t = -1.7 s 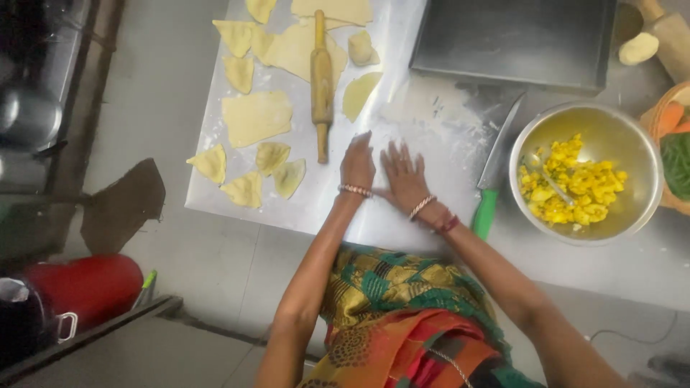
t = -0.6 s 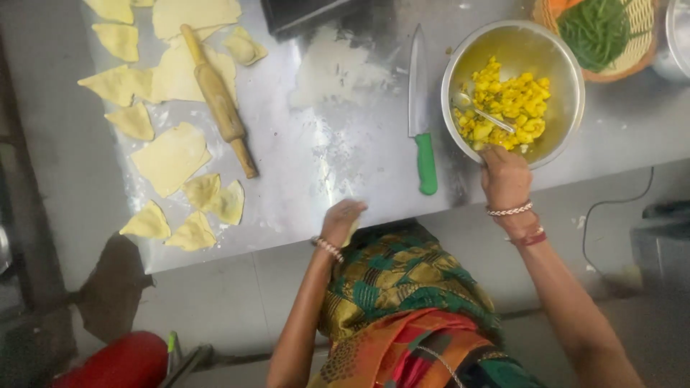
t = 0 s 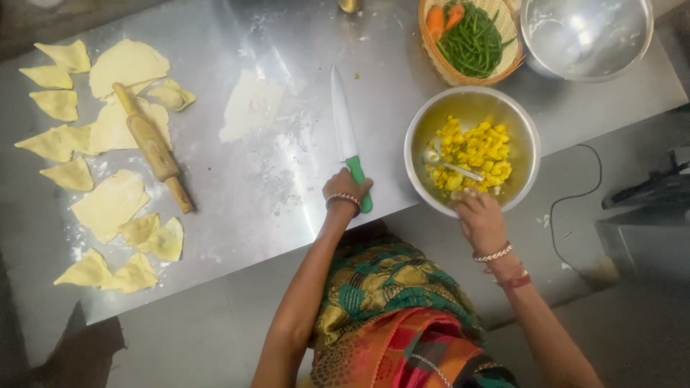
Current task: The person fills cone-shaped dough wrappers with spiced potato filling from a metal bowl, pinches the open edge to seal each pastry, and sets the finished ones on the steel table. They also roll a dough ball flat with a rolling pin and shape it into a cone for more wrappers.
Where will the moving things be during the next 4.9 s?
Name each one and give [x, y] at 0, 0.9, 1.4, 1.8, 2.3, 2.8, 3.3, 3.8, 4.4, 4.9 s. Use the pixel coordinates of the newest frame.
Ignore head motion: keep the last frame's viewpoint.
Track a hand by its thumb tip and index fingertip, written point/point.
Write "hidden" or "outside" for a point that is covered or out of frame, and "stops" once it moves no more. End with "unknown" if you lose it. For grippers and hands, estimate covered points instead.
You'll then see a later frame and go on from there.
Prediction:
wooden rolling pin: [153, 148] [153, 148] [202, 167] [281, 208] [335, 236] [352, 233] [366, 230] stops
flat dough wrapper: [121, 127] [121, 127] [121, 127] [121, 127] [121, 127] [121, 127] [156, 163] [161, 157] [195, 185] [229, 272]
small dough lump: [313, 257] [296, 250] [264, 307] [248, 314] [284, 237] [265, 238] [246, 240] [240, 219] [238, 208] [238, 208]
left hand: [371, 180]/[348, 180] [273, 221]/[274, 199] [201, 294]/[231, 306] [188, 289]/[219, 308] [263, 236]/[266, 219] [275, 226]/[267, 211] [218, 237]/[240, 241] [226, 210]/[229, 202] [204, 221]/[204, 206] [207, 263]/[227, 233]
right hand: [460, 212]/[452, 204] [289, 262]/[278, 214] [220, 223]/[226, 181] [324, 244]/[310, 212] [338, 249]/[328, 221] [224, 256]/[201, 225] [193, 174]/[191, 170] [180, 140]/[186, 146] [212, 186]/[206, 190] [193, 167]/[191, 148]

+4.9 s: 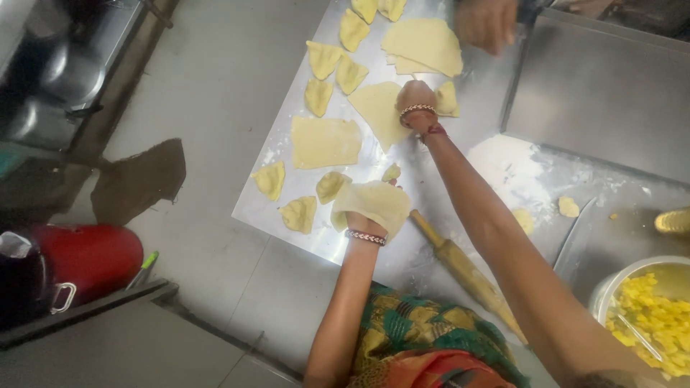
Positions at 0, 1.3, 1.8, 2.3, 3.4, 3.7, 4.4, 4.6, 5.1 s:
wooden rolling pin: [467, 274] [467, 274] [497, 268] [586, 256] [554, 255] [544, 275] [426, 264] [418, 291] [429, 280]
flat dough wrapper: [372, 206] [457, 225] [474, 239] [468, 265] [458, 265] [454, 262] [454, 228] [461, 231] [481, 229]
left hand: [350, 183]/[383, 175] [405, 176]/[463, 179] [439, 195]/[474, 193] [451, 224]/[474, 226] [441, 253]/[440, 237] [436, 245]/[438, 227] [422, 225]/[412, 229] [410, 247]/[395, 256] [418, 236]/[400, 248]
right hand: [394, 106]/[407, 91] [496, 248]/[497, 230] [500, 301]/[533, 286] [565, 284]/[606, 270] [527, 300]/[567, 292] [524, 315]/[538, 307] [472, 285]/[470, 286] [469, 274]/[481, 266] [471, 274]/[474, 274]

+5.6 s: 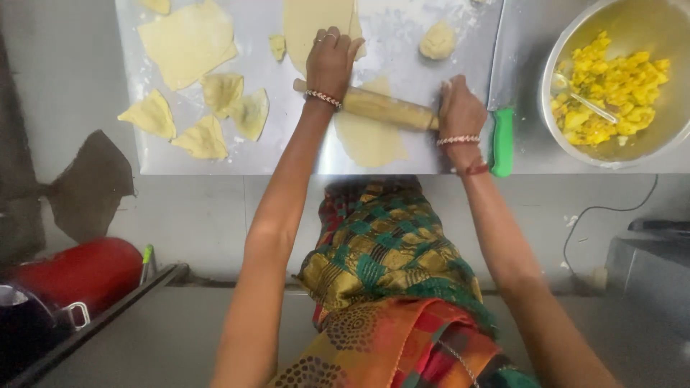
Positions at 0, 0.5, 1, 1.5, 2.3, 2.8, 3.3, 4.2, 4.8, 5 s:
wooden rolling pin: [386, 109] [392, 91] [394, 96] [394, 73] [390, 132] [420, 191] [404, 140] [392, 104] [385, 130] [386, 97]
flat dough wrapper: [370, 125] [370, 125] [370, 125] [370, 125] [368, 79] [360, 88] [375, 80] stops
left hand: [356, 43]/[346, 48] [359, 34]/[346, 37] [350, 66]/[340, 72] [349, 34]/[337, 36] [366, 159]/[340, 137] [393, 200]/[374, 173] [379, 168]/[359, 141] [360, 62]/[346, 48] [340, 104]/[333, 97] [338, 68]/[331, 61]
right hand: [443, 90]/[451, 96] [449, 64]/[453, 67] [449, 73]/[454, 72] [450, 41]/[454, 40] [380, 57]/[387, 34] [377, 58]/[379, 40] [450, 119]/[454, 115] [446, 82]/[452, 89] [433, 112]/[441, 113] [440, 72]/[446, 74]

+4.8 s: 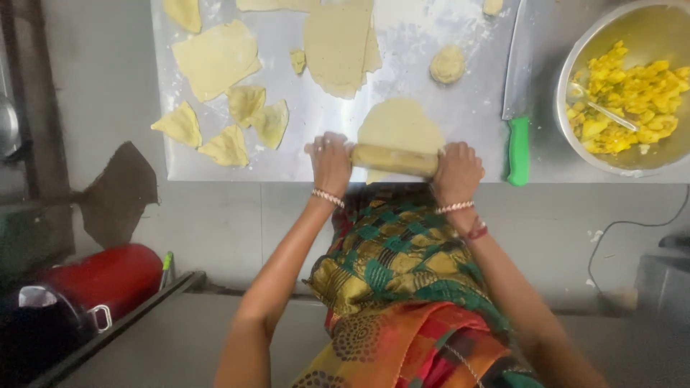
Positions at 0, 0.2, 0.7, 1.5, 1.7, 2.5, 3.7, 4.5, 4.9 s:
wooden rolling pin: [395, 161] [395, 130] [400, 124] [408, 229] [414, 219] [406, 183] [420, 150] [409, 164] [412, 160]
flat dough wrapper: [399, 136] [399, 136] [399, 136] [366, 168] [394, 159] [417, 158] stops
left hand: [351, 136]/[345, 129] [349, 103]/[342, 97] [363, 83]/[351, 73] [372, 234]/[365, 212] [378, 226]/[372, 202] [376, 188]/[357, 168] [388, 166]/[370, 146] [374, 138]/[356, 124] [388, 113]/[372, 98]
right hand: [440, 144]/[448, 145] [447, 107]/[452, 109] [451, 101]/[457, 105] [406, 137]/[406, 135] [452, 163]/[451, 157] [456, 151]/[458, 159] [467, 128]/[475, 140] [461, 157]/[468, 160] [463, 155]/[471, 158]

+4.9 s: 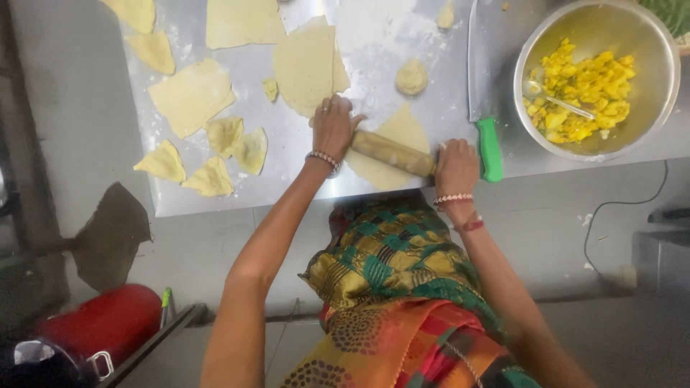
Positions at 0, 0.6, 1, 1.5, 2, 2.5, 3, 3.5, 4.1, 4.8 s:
wooden rolling pin: [392, 153] [353, 198] [309, 161] [338, 117] [323, 149] stops
flat dough wrapper: [390, 151] [389, 144] [380, 150] [318, 285] [370, 312] [496, 267] outside outside outside [664, 132]
left hand: [365, 112]/[349, 99] [333, 222]/[312, 201] [303, 193]/[273, 188] [322, 125]/[349, 116] [352, 154]/[400, 164] [416, 174]/[439, 178] [477, 170]/[488, 164] [453, 107]/[487, 107] [441, 62]/[505, 65] [414, 30]/[508, 30]
right hand: [441, 143]/[448, 145] [412, 120]/[419, 109] [404, 115]/[412, 115] [387, 151]/[395, 156] [402, 158]/[402, 164] [441, 111]/[430, 110] [489, 118]/[469, 121] outside [599, 4]/outside [483, 173]/[474, 141]

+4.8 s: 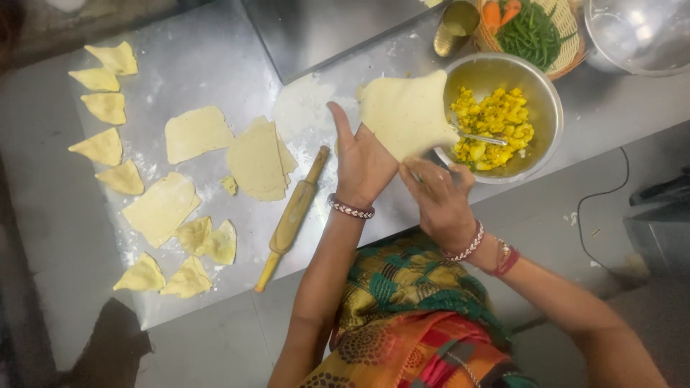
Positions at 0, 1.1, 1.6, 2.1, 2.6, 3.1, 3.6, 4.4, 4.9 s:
flat dough wrapper: [406, 114] [418, 118] [402, 125] [381, 117] [394, 111] [392, 109] [400, 101] [401, 119] [412, 126]
left hand: [330, 106]/[397, 86] [367, 94]/[410, 86] [346, 100]/[395, 90] [317, 100]/[369, 85] [332, 94]/[383, 73] [327, 97]/[379, 75] [336, 94]/[388, 77] [332, 104]/[394, 90] [349, 104]/[407, 97]
right hand: [423, 190]/[403, 167] [424, 161]/[428, 140] [429, 180]/[417, 159] [420, 26]/[444, 35] [413, 62]/[407, 63] [414, 165]/[390, 153] [413, 176]/[407, 159] [420, 175]/[395, 163] [411, 166]/[407, 152]

